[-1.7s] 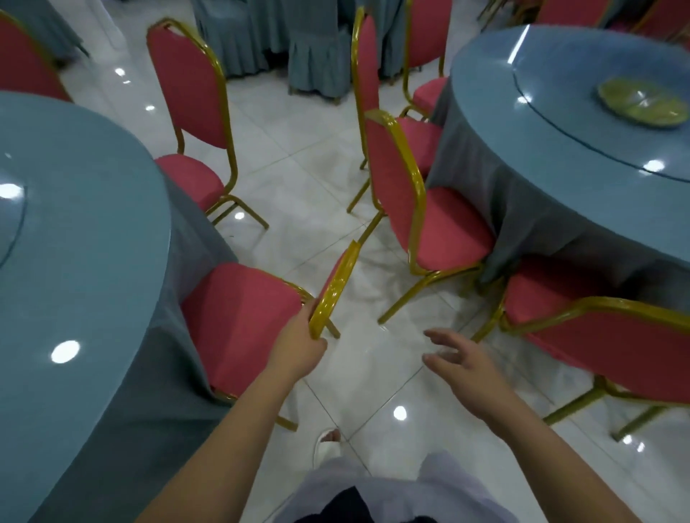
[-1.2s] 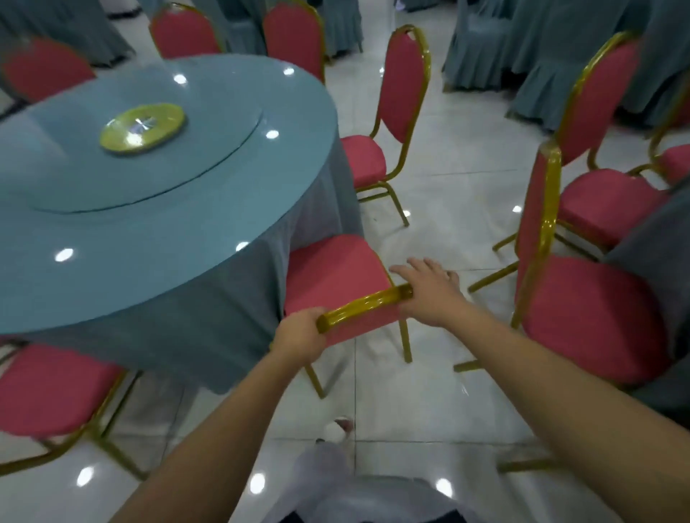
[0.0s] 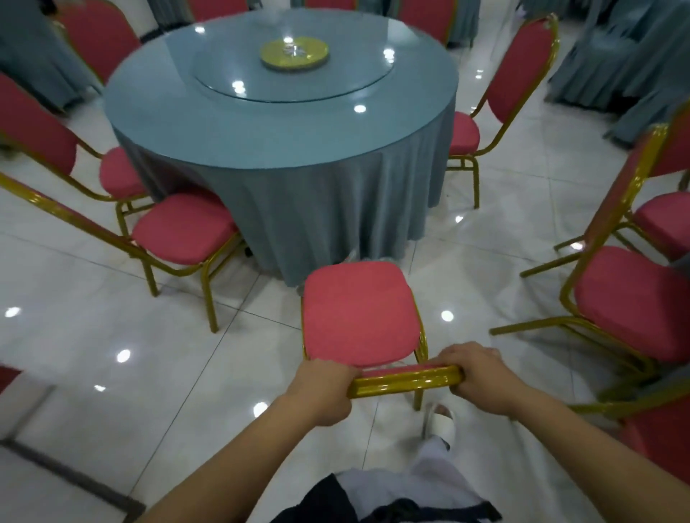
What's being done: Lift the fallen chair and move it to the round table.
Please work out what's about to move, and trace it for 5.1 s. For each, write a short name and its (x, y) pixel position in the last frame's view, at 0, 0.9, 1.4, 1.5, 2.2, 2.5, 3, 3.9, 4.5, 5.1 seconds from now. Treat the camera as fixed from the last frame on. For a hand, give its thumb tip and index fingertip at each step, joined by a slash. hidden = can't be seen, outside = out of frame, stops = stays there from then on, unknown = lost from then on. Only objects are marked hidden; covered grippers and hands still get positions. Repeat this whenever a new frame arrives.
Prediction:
red chair with gold frame: (364, 334) (333, 292) (317, 249) (312, 243) (304, 242) (305, 242) (330, 235) stops
left hand: (342, 394)/(359, 380) (275, 321)/(282, 309) (268, 256)/(274, 251) (260, 249)/(266, 246) (243, 240)/(254, 234) (242, 240)/(255, 233) (321, 172)/(310, 162) (508, 164)/(510, 157) (549, 84)/(550, 79) (562, 30)/(544, 31)
right hand: (449, 381)/(422, 365) (388, 301)/(378, 296) (372, 233)/(372, 233) (362, 227)/(363, 227) (347, 218)/(346, 215) (350, 219)/(349, 217) (362, 205)/(368, 196) (560, 156)/(565, 154) (600, 86)/(606, 82) (598, 37)/(598, 37)

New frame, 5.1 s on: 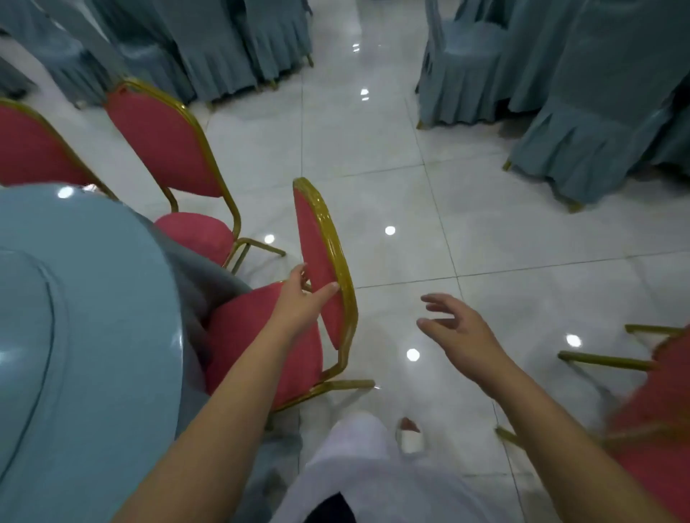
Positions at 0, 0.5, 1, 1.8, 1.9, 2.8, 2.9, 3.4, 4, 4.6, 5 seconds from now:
red chair with gold frame: (286, 329) (291, 313) (281, 306) (345, 442) (337, 475) outside outside outside outside stops
left hand: (337, 280)/(310, 260) (345, 211)/(308, 202) (345, 247)/(314, 226) (489, 519)/(438, 472) outside outside outside outside (268, 248)/(253, 237) (254, 128)/(231, 134) (194, 89)/(171, 110)
right hand: (418, 317)/(420, 296) (342, 175)/(335, 162) (310, 191)/(293, 198) (409, 332)/(403, 377) (412, 371)/(402, 419) outside outside outside (280, 190)/(264, 190) (262, 84)/(252, 83) (188, 51)/(178, 52)

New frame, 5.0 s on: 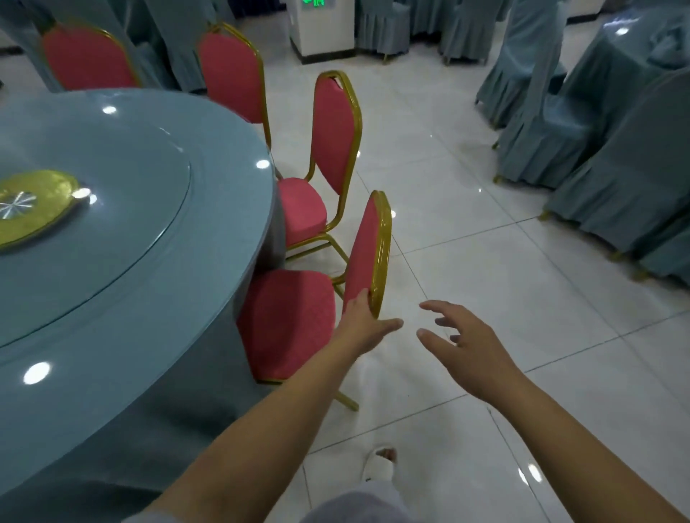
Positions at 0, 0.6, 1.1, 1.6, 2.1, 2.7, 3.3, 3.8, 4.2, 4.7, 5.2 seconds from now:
red chair with gold frame: (321, 302) (323, 318) (359, 415) (314, 421) (240, 434) (240, 415) (252, 393) stops
red chair with gold frame: (321, 173) (321, 173) (321, 173) (321, 173) (321, 173) (321, 173) (321, 173) (321, 173) (321, 173) (319, 151) (338, 181)
left hand: (405, 318)/(370, 290) (374, 362)/(374, 353) outside/(436, 520) outside outside outside (309, 333)/(255, 335) (386, 177)/(361, 171) (378, 120)/(350, 122) (362, 112)/(360, 112) (397, 144)/(393, 146)
right hand: (418, 327)/(419, 300) (418, 281)/(391, 252) (500, 373)/(481, 406) (433, 386)/(407, 426) (319, 427)/(275, 466) (321, 396)/(284, 427) (355, 274)/(329, 266) (396, 138)/(382, 131) (365, 86)/(352, 80) (372, 82)/(352, 71) (381, 113)/(374, 116)

